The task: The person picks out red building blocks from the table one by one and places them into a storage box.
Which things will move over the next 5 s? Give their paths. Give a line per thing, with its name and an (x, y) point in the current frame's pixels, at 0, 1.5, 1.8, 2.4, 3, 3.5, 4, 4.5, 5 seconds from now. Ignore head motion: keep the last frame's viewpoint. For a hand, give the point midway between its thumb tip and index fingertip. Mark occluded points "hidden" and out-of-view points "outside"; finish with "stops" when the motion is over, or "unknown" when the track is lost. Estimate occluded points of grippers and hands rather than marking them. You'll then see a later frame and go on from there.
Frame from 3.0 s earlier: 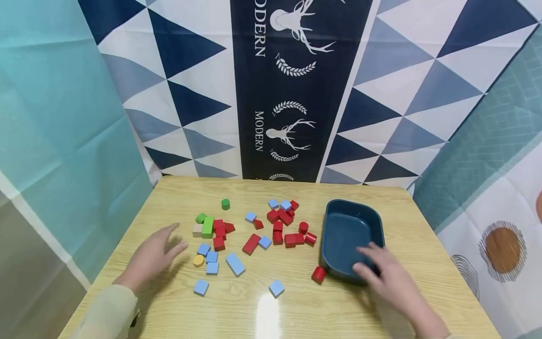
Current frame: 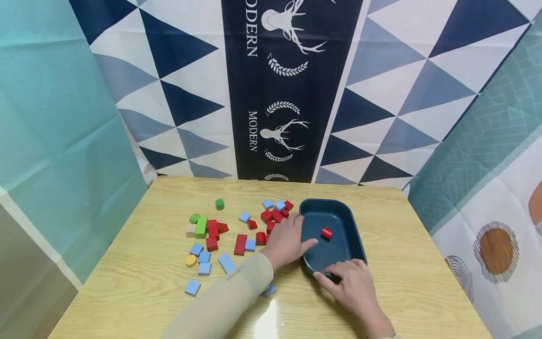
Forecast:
red cylinder block: (326, 234) (326, 234) (326, 234) (326, 234) (326, 234) (317, 228) (311, 235) (308, 240) (305, 244)
red cylinder block: hidden (290, 222) (304, 214) (321, 239) (320, 243) stops
left hand: (318, 229) (301, 222) (317, 215) (333, 242) (329, 246) (331, 241) (331, 237) (330, 237) (319, 218)

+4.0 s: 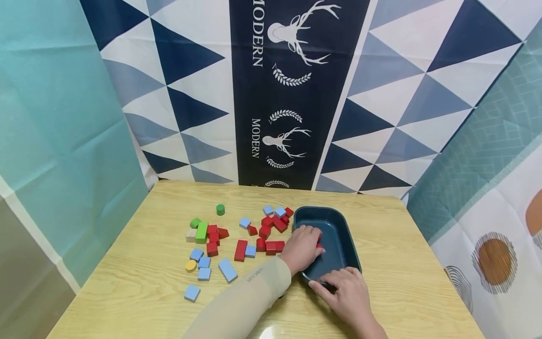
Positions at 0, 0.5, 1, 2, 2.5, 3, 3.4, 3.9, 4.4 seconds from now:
red cylinder block: (313, 240) (309, 246) (305, 250) stops
small red block: (280, 246) (280, 246) (284, 239) (292, 227) (309, 236) (311, 241) stops
left hand: (331, 243) (331, 243) (320, 224) (302, 229) (318, 236) (318, 239) (316, 233) (299, 287) (282, 306)

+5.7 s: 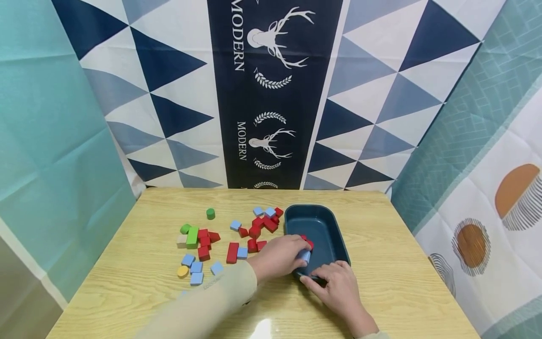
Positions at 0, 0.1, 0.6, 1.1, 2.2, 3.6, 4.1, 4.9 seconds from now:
red cube block: (262, 245) (262, 245) (262, 245) (262, 247) (296, 225) (300, 231) stops
red cube block: (257, 223) (257, 223) (257, 223) (257, 223) (257, 223) (285, 209) (290, 213) (299, 220)
left hand: (318, 259) (319, 260) (319, 259) (275, 247) (307, 228) (297, 209) (308, 222) (269, 235)

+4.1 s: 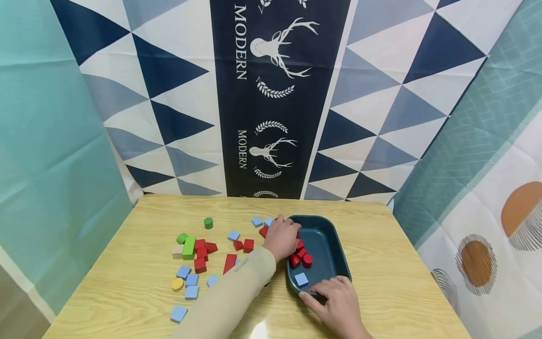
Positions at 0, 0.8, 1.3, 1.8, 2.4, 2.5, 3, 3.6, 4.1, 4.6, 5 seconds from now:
red cube block: (290, 224) (299, 231) stops
red cube block: (248, 245) (253, 243) (277, 243) (301, 243) (299, 247) (298, 248) stops
red cylinder block: (255, 258) (255, 258) (255, 258) (255, 258) (255, 258) (255, 258) (255, 258) (260, 259) (292, 237) stops
left hand: (308, 233) (267, 245) (270, 247) (309, 244) (312, 257) (312, 256) (282, 241) (271, 258) (303, 239) (304, 241) (295, 239)

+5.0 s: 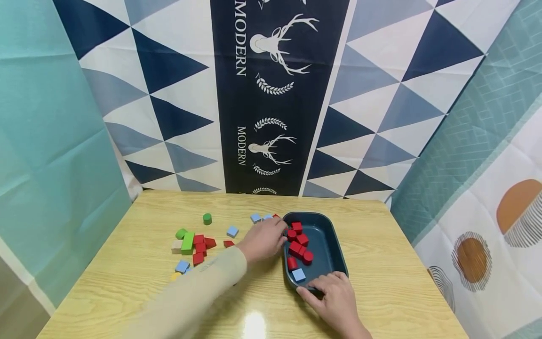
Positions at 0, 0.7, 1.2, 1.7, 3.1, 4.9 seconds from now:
light blue square block: (298, 275) (298, 275) (298, 275) (298, 275) (298, 274) (259, 280)
red triangular block: (228, 244) (235, 244) (292, 245) hidden (294, 247) hidden
long red rectangular block: (228, 260) (228, 260) (228, 260) (228, 260) (221, 268) (309, 258)
left hand: (293, 235) (245, 245) (306, 242) (310, 253) (254, 256) (278, 228)
right hand: (312, 292) (311, 292) (312, 291) (312, 291) (307, 286) (319, 275)

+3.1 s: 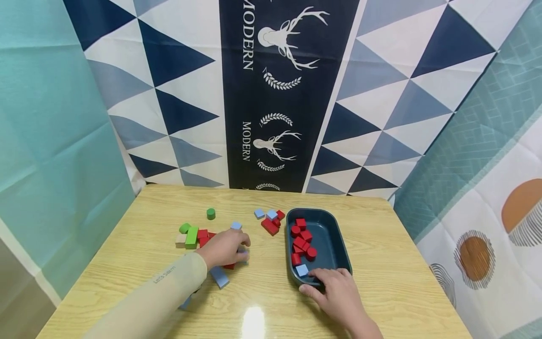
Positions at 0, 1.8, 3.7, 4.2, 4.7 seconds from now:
light blue square block: (302, 270) (263, 274) stops
long red rectangular block: (229, 265) (315, 252) stops
long red rectangular block: (270, 226) (273, 228) (306, 265) stops
small red block: (277, 222) hidden hidden (281, 209) hidden
left hand: (258, 253) (282, 224) (291, 215) (294, 215) (294, 204)
right hand: (312, 282) (324, 272) (329, 286) stops

